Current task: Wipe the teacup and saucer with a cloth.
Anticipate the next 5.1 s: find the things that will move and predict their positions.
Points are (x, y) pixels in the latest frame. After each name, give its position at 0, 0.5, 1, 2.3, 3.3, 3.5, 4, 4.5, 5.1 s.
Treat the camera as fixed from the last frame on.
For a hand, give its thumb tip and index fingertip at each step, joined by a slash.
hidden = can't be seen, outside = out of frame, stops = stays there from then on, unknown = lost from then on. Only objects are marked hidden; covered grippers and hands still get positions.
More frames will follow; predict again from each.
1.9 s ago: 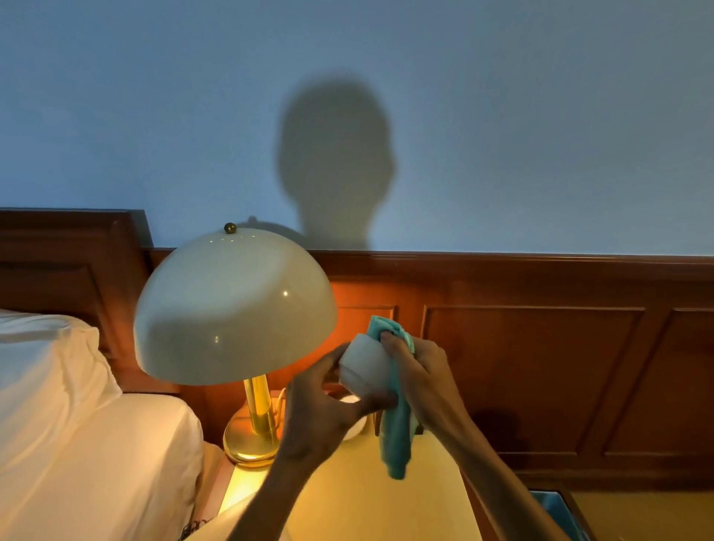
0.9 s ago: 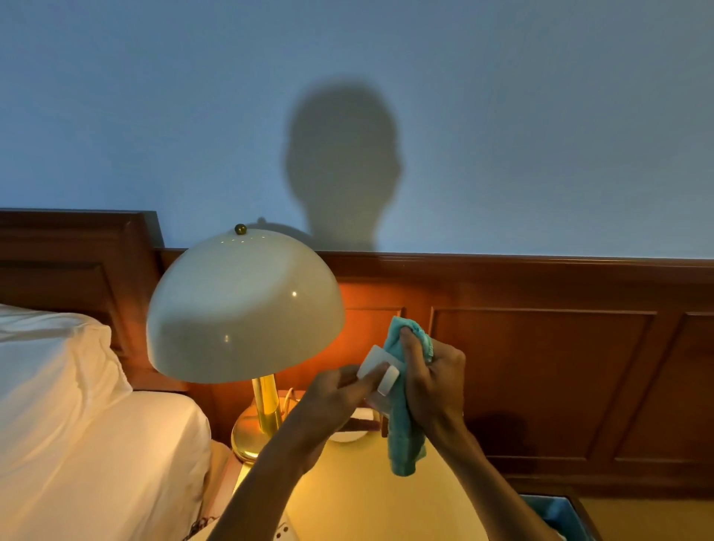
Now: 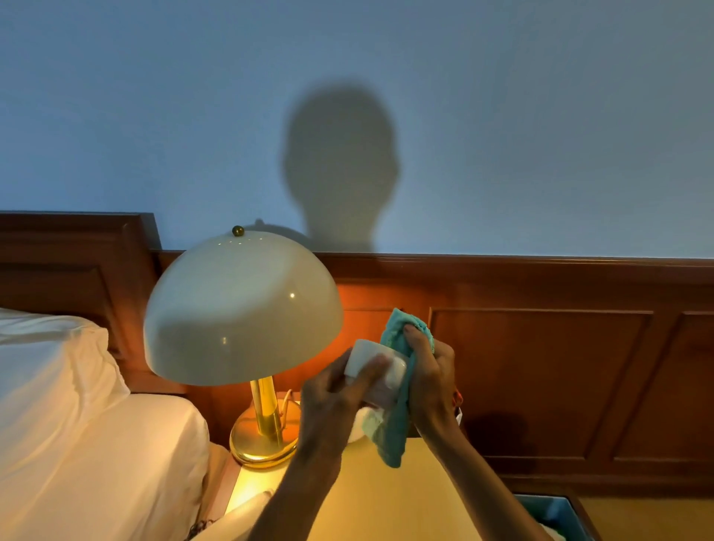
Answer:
white teacup: (376, 373) (336, 351) (371, 363) (348, 444) (342, 406) stops
teal cleaning cloth: (399, 385) (372, 349) (400, 360) (400, 474) (405, 506) (404, 503) stops
left hand: (380, 357)/(376, 350) (359, 345)/(319, 331) (363, 348)/(367, 349) (333, 447)/(338, 465) (330, 415)/(335, 421) (329, 414)/(334, 421) (336, 419)/(339, 431) (330, 417)/(329, 421) (320, 404)/(319, 403)
right hand: (406, 328)/(393, 348) (369, 365)/(390, 319) (406, 323)/(386, 334) (389, 451)/(399, 429) (376, 500)/(375, 476) (376, 495)/(375, 474) stops

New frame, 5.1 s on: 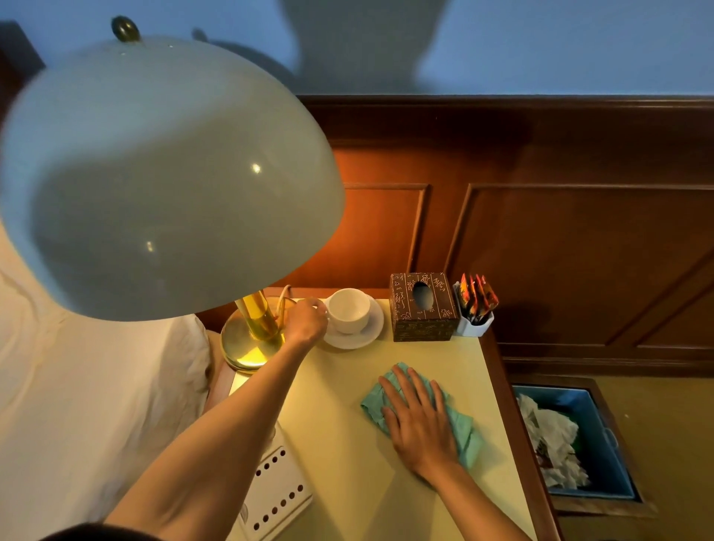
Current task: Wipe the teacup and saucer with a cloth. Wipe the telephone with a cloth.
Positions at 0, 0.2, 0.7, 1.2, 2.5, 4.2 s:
teal cleaning cloth: (421, 415) (421, 417) (426, 428) (418, 444) (416, 441) (221, 490)
white telephone base with keypad: (259, 491) (259, 491) (259, 491) (236, 512) stops
white telephone handset: (185, 483) (185, 483) (185, 483) (181, 499) (185, 497) (202, 479)
left hand: (321, 305)/(321, 304) (323, 305)/(313, 299) (257, 377)/(259, 373) (225, 443)/(225, 444) (213, 438)/(206, 464) (282, 456)/(247, 415)
right hand: (388, 405)/(386, 381) (389, 404)/(387, 381) (377, 400)/(382, 375) (277, 514)/(273, 506) (371, 430)/(380, 386) (297, 367)/(275, 360)

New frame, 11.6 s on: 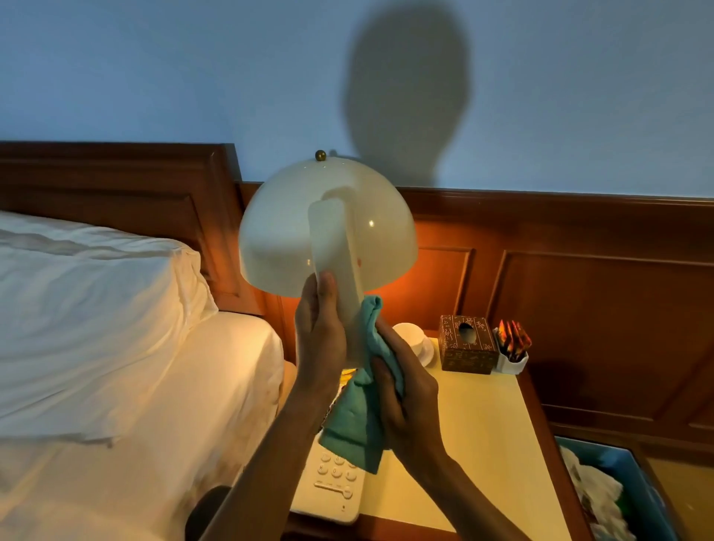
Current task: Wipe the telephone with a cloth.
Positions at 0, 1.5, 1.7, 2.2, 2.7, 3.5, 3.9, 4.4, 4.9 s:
teal cleaning cloth: (363, 396) (329, 421) (333, 417) (335, 429) (329, 431) (318, 482) (324, 494) (343, 443) (347, 469)
white telephone handset: (336, 281) (268, 420) (269, 422) (268, 425) (269, 425) (277, 409) (279, 405) (278, 407) (287, 416)
left hand: (327, 275)/(341, 266) (297, 423)/(288, 408) (298, 424)/(288, 411) (298, 425)/(289, 415) (298, 426)/(290, 416) (299, 405)/(292, 398) (303, 403)/(293, 392) (301, 405)/(291, 389) (307, 407)/(298, 400)
right hand: (375, 356)/(379, 317) (311, 408)/(307, 394) (315, 411)/(315, 393) (311, 421)/(321, 407) (302, 418)/(306, 395) (296, 496)/(287, 468) (310, 509)/(296, 484) (324, 444)/(325, 409) (332, 462)/(336, 427)

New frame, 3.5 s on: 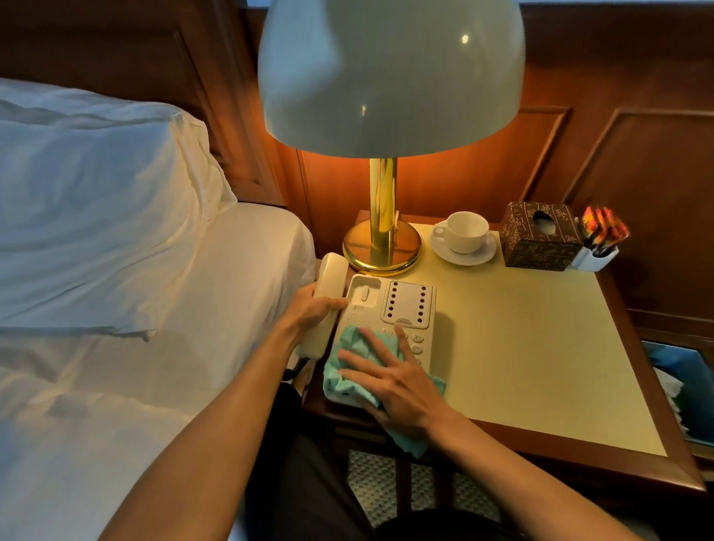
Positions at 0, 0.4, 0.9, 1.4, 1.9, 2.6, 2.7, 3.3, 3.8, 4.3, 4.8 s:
teal cleaning cloth: (376, 379) (386, 392) (402, 342) (410, 368) (416, 368) (408, 343) (407, 311) (406, 326) (404, 391) (401, 390) (408, 316)
white telephone handset: (322, 306) (323, 302) (323, 304) (337, 313) (355, 334) stops
left hand: (348, 302)/(337, 295) (352, 300)/(338, 288) (350, 301)/(335, 286) (360, 304)/(346, 297) (369, 310)/(356, 302) (355, 298)/(355, 281) (355, 297)/(354, 287) (355, 299)/(355, 281) stops
right hand: (354, 393)/(341, 366) (372, 405)/(353, 381) (381, 342)/(379, 306) (392, 361)/(394, 325) (402, 358)/(409, 324) (388, 337)/(392, 301) (389, 300)/(396, 270) (395, 321)/(391, 289) (394, 404)/(382, 366) (384, 405)/(377, 364) (392, 307)/(398, 279)

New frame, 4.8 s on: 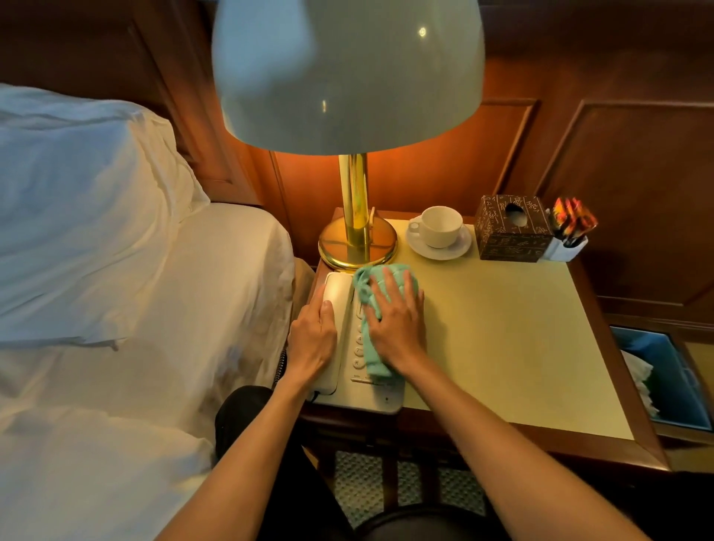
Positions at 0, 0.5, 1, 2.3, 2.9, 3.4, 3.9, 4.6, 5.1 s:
teal cleaning cloth: (384, 312) (382, 352) (392, 352) (385, 313) (438, 348) (382, 371) (348, 382) (352, 319) (439, 328)
white telephone base with keypad: (360, 341) (360, 341) (360, 341) (360, 341) (363, 346) (307, 299) (287, 293) (291, 294) (296, 288)
white telephone handset: (331, 331) (329, 332) (332, 331) (331, 330) (327, 333) (264, 309) (255, 307) (258, 307) (266, 301)
left hand: (329, 298)/(328, 277) (342, 307)/(326, 303) (345, 313)/(336, 333) (349, 314)/(344, 326) (352, 330)/(337, 332) (281, 298)/(302, 292) (262, 295)/(290, 291) (265, 297)/(295, 294) (271, 290)/(301, 289)
right hand: (367, 305)/(372, 276) (367, 344)/(372, 307) (380, 338)/(390, 306) (367, 287)/(368, 264) (454, 317)/(435, 317) (348, 379)/(359, 335) (315, 387)/(326, 344) (328, 314)/(326, 288) (419, 312)/(440, 293)

